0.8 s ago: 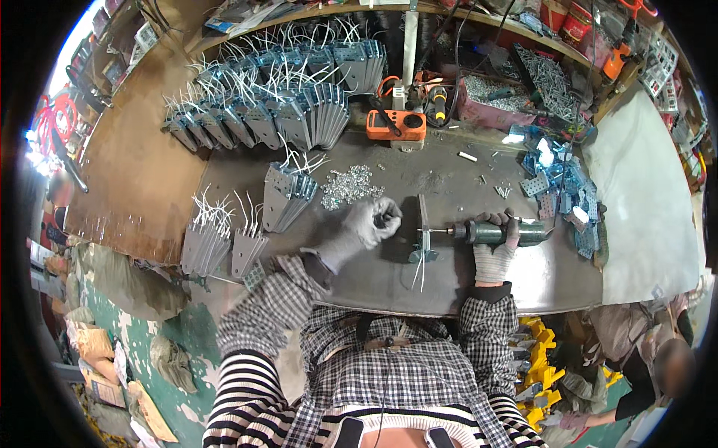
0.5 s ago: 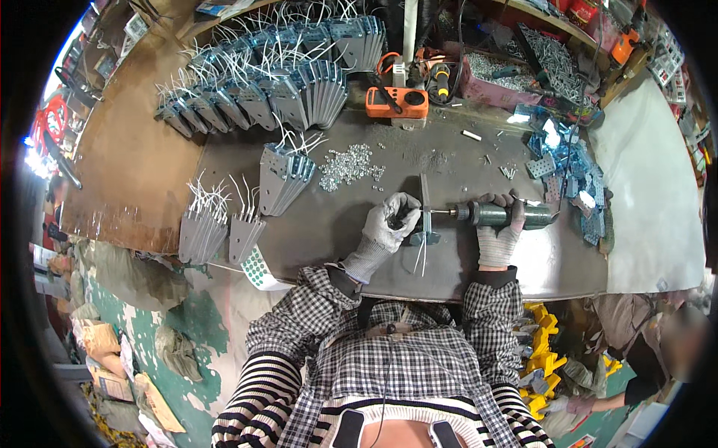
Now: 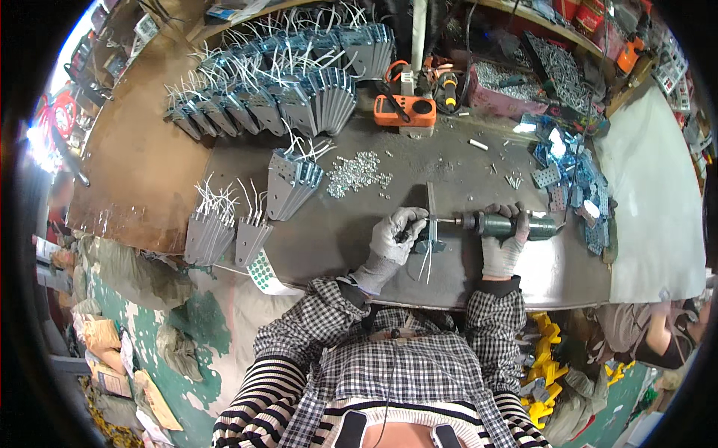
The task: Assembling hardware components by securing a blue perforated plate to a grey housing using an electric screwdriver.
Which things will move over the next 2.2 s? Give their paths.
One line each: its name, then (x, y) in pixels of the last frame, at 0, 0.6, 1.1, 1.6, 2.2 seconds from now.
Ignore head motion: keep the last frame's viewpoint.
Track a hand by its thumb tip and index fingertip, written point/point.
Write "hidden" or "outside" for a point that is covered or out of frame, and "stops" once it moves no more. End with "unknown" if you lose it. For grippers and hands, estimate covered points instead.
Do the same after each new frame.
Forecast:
dark green electric screwdriver: (508, 225) (509, 224) (513, 217) (511, 208) (540, 217)
grey housing with blue plate and white wires: (431, 230) (431, 229) (428, 233) (421, 230) (410, 207)
left hand: (415, 223)/(424, 213) (424, 214)/(422, 221) (423, 207)/(426, 213) (415, 211)/(417, 194) (398, 217)/(403, 181)
right hand: (525, 215)/(522, 204) (525, 215)/(521, 206) (522, 206)/(523, 205) (527, 200)/(522, 179) (547, 242)/(565, 227)

